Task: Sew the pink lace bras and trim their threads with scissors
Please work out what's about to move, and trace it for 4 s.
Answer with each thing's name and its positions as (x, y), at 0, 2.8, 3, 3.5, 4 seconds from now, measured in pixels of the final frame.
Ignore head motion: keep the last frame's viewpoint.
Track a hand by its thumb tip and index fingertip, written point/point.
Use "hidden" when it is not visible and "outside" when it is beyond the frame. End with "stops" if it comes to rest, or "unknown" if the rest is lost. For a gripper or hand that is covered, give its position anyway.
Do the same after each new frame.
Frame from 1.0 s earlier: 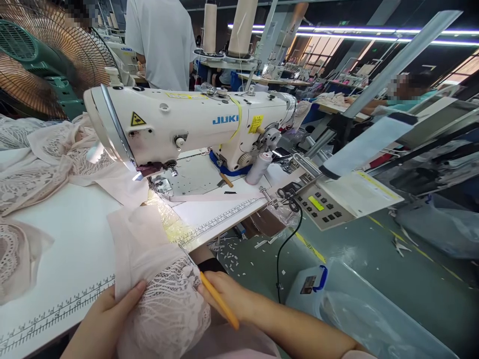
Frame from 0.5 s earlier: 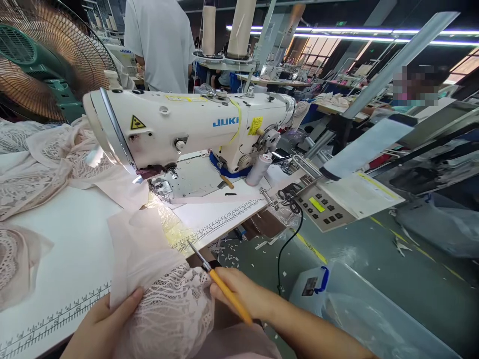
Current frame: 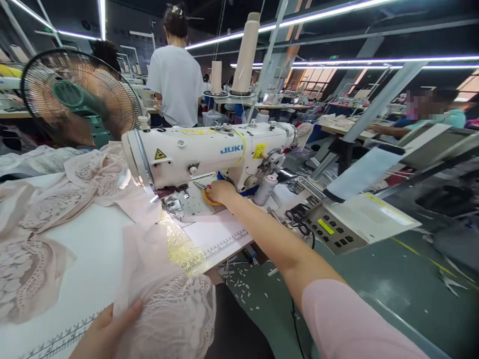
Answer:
pink lace bra: hidden (175, 269) (171, 267) (161, 262) (154, 259)
right hand: (210, 195)/(214, 192) (186, 287)/(179, 285) (182, 282)/(174, 281) (172, 261)/(159, 273) (161, 247)/(147, 247)

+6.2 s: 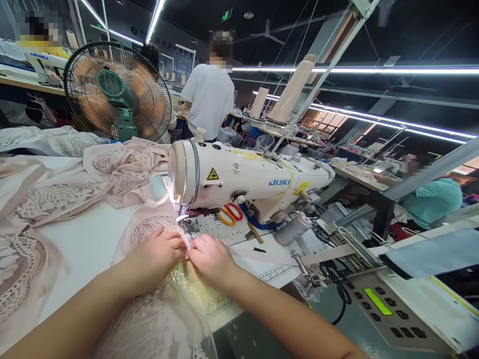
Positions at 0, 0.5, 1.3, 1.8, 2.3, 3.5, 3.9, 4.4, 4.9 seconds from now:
pink lace bra: (153, 294) (151, 282) (146, 276) (150, 274) (148, 262) (155, 255) (163, 254) (162, 245) (162, 234)
left hand: (170, 260)/(185, 263) (168, 249)/(182, 246) (157, 229)/(172, 228) (188, 281)/(183, 279) (157, 236)/(162, 236) (166, 227)/(166, 232) (160, 278)/(156, 237) (156, 255)/(152, 222) (147, 240)/(149, 214)
right hand: (194, 256)/(194, 260) (191, 251)/(189, 250) (192, 250)/(188, 249) (194, 293)/(188, 276) (184, 277)/(175, 284) (190, 251)/(183, 246) (201, 266)/(196, 267) (198, 254)/(191, 252) (199, 260)/(185, 238)

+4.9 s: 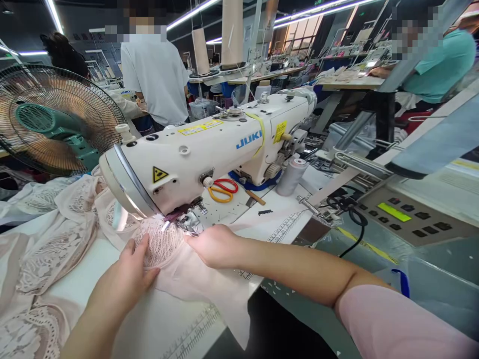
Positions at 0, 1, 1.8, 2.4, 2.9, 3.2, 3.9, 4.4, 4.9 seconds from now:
pink lace bra: (163, 247) (162, 238) (148, 233) (140, 233) (138, 230) (138, 229) (106, 209) (81, 230) (107, 214)
left hand: (151, 260)/(144, 234) (144, 240)/(132, 226) (195, 272)/(201, 262) (180, 265)/(188, 259) (168, 257)/(185, 247) (164, 256)/(183, 243) (158, 246)/(171, 234) (159, 230)/(156, 228) (146, 211)/(131, 204)
right hand: (207, 254)/(187, 239) (210, 256)/(194, 244) (214, 265)/(213, 263) (209, 261)/(201, 255) (211, 258)/(189, 241) (212, 258)/(187, 237) (211, 261)/(186, 238) (200, 256)/(189, 243) (201, 255)/(191, 244)

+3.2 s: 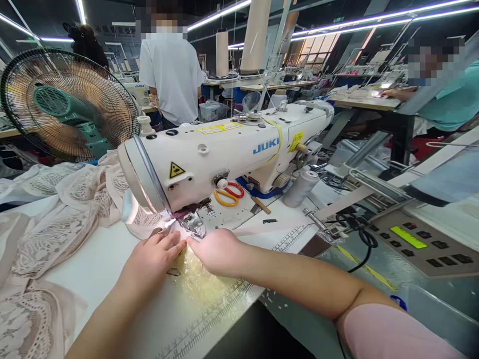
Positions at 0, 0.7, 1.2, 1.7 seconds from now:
pink lace bra: (150, 223) (118, 199) (91, 217) (113, 204)
left hand: (164, 253)/(183, 242) (159, 242)/(173, 231) (162, 226)/(158, 223) (149, 205)/(135, 196)
right hand: (213, 261)/(188, 236) (211, 264)/(188, 237) (200, 257)/(190, 243) (201, 256)/(192, 244)

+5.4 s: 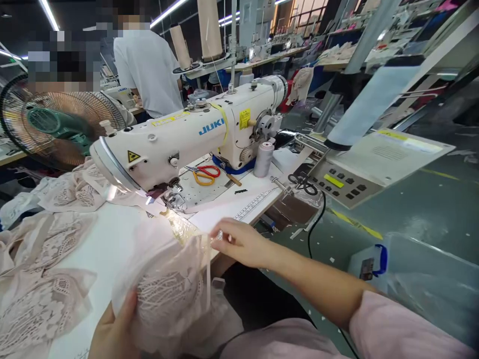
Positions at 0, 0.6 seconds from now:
pink lace bra: (168, 284) (185, 289)
left hand: (134, 284)/(133, 274) (176, 277)/(175, 282)
right hand: (209, 247)/(208, 242) (193, 257)/(204, 258)

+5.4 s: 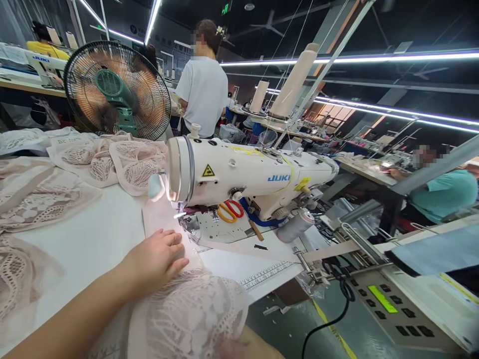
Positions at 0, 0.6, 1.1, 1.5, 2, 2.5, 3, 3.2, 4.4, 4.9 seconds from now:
pink lace bra: (183, 304) (179, 289) (176, 280) (173, 272) (163, 267) (151, 279) (148, 286) (147, 285) (142, 270) (144, 263)
left hand: (187, 258)/(179, 265) (191, 258)/(190, 259) (191, 258)/(188, 242) (186, 251)/(183, 234) (168, 247)/(174, 232) (168, 261)/(174, 272) (176, 258)/(189, 260) (173, 254)/(185, 259) (162, 228)/(178, 230) (176, 273)/(177, 277)
right hand: (203, 331)/(185, 332) (209, 306)/(166, 307) (189, 298)/(177, 318) (178, 291)/(169, 306) (167, 287)/(150, 277) (206, 251)/(197, 242) (196, 255)/(199, 261) (191, 251)/(195, 255) (194, 244)/(189, 246) (197, 240)/(189, 240)

